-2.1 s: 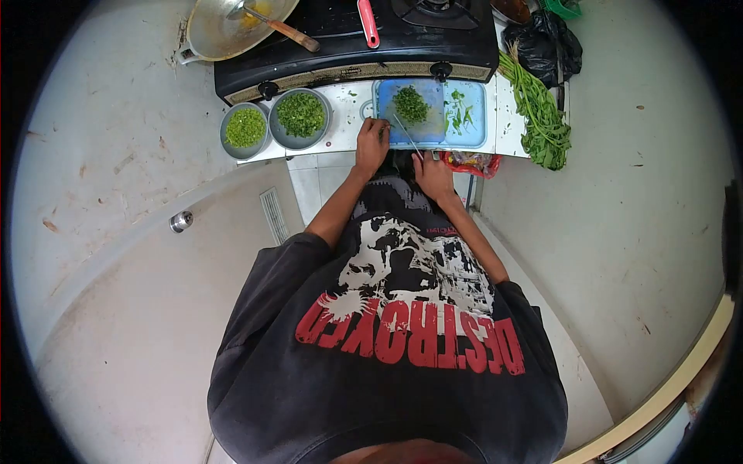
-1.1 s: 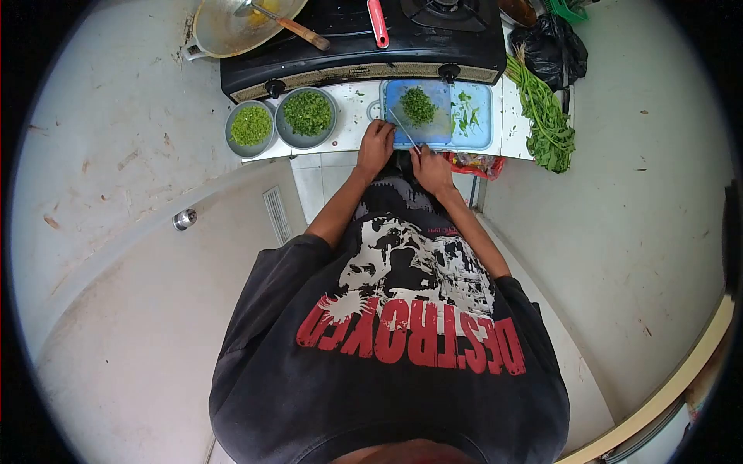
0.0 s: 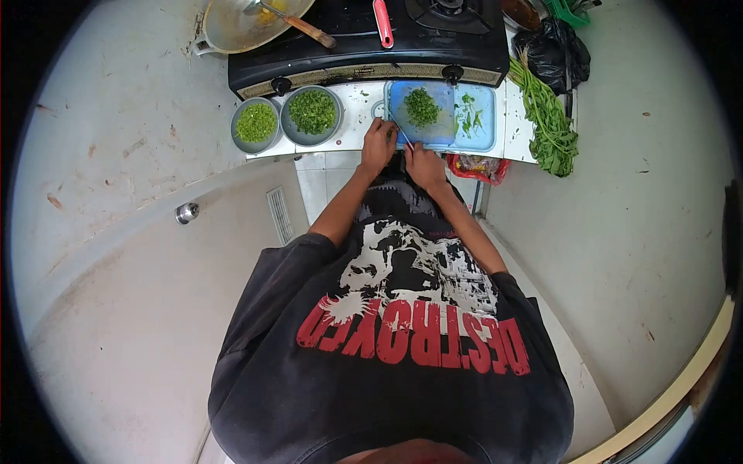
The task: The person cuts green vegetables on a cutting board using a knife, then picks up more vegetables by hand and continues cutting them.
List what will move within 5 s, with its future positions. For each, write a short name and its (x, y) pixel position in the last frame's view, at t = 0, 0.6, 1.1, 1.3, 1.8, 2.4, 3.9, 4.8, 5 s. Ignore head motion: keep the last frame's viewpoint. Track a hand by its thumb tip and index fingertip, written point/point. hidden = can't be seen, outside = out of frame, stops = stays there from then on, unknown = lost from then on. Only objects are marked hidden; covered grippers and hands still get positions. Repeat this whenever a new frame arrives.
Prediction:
right hand: (406, 148)/(416, 152) (413, 151)/(424, 154) (409, 150)/(420, 154) (422, 153)/(433, 157) (408, 147)/(420, 150) (414, 152)/(425, 155) (412, 153)/(423, 156) (418, 154)/(430, 160) (418, 155)/(429, 160)

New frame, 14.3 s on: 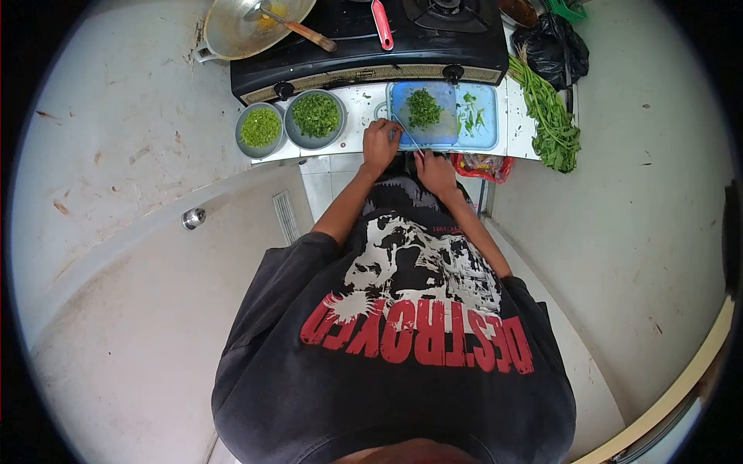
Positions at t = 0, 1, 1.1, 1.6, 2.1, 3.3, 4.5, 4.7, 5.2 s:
red-handled kitchen knife: (411, 137) (411, 136) (409, 137) (409, 136) (407, 138) (429, 126) (482, 141) (505, 151) (524, 166)
left hand: (399, 130)/(398, 127) (399, 131)/(396, 128) (400, 130)/(396, 128) (397, 130)/(396, 127) (398, 132)/(391, 128) (390, 135)/(389, 125) (426, 127)/(430, 114) (451, 120)/(453, 113) (463, 118)/(461, 114)
right hand: (416, 155)/(427, 160) (415, 154)/(426, 159) (415, 155)/(425, 160) (413, 152)/(424, 157) (413, 155)/(424, 159) (436, 140)/(446, 143) (476, 149)/(477, 156) (501, 153)/(498, 162) (519, 165)/(514, 170)

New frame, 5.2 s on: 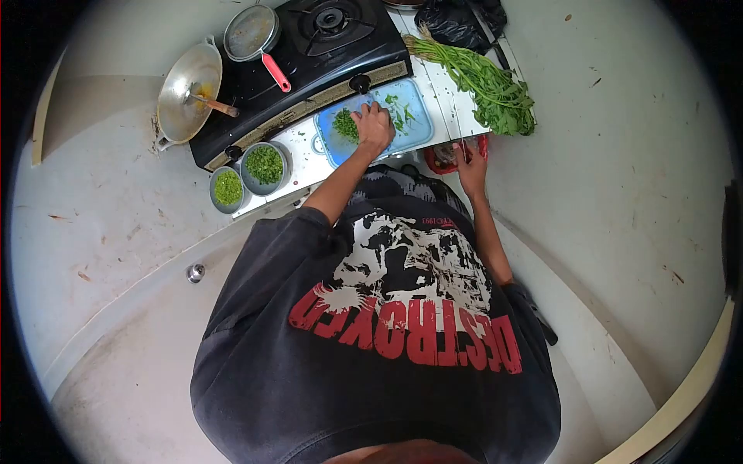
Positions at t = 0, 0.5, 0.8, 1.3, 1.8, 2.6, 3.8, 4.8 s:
red-handled kitchen knife: (463, 144) (417, 86) (406, 75) (413, 74) (423, 94) (407, 118) (376, 137) (375, 158)
small bunch of green leaf sprigs: hidden (377, 114) (357, 120) (365, 111) (401, 115) (393, 150) (325, 158) (333, 152)
left hand: (388, 121)/(386, 118) (379, 117)/(374, 114) (362, 116)/(359, 115) (368, 110)/(367, 106) (398, 116)/(401, 114) (397, 152)/(396, 144) (331, 153)/(329, 149) (335, 150)/(334, 147)
right hand: (455, 144)/(456, 152) (404, 112)/(416, 102) (396, 110)/(405, 99) (402, 107)/(410, 99) (406, 113)/(418, 105) (402, 150)/(411, 144) (376, 156)/(386, 157) (383, 173)/(395, 169)

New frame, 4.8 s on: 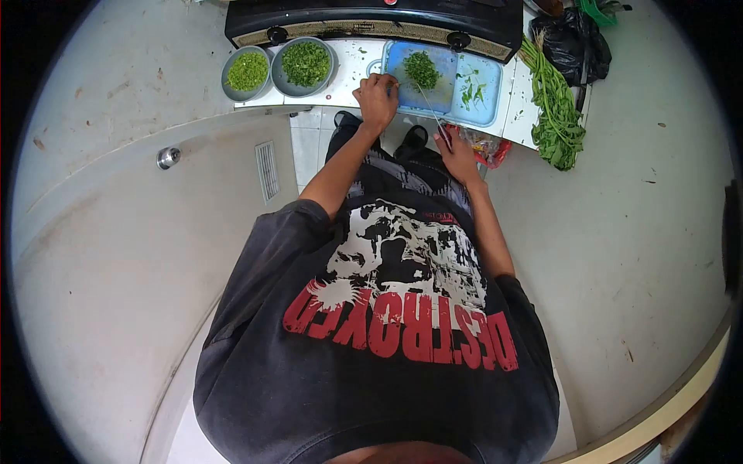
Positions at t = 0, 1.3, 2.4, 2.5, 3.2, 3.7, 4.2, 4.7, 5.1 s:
red-handled kitchen knife: (434, 116) (410, 100) (407, 98) (407, 98) (407, 99) (402, 92) (407, 101) (413, 101) (401, 95)
right hand: (437, 135)/(446, 137) (416, 120)/(428, 121) (417, 121)/(428, 122) (416, 121)/(427, 121) (415, 123)/(426, 122) (411, 116)/(422, 116) (416, 124)/(427, 123) (420, 125)/(430, 123) (408, 115)/(420, 115)

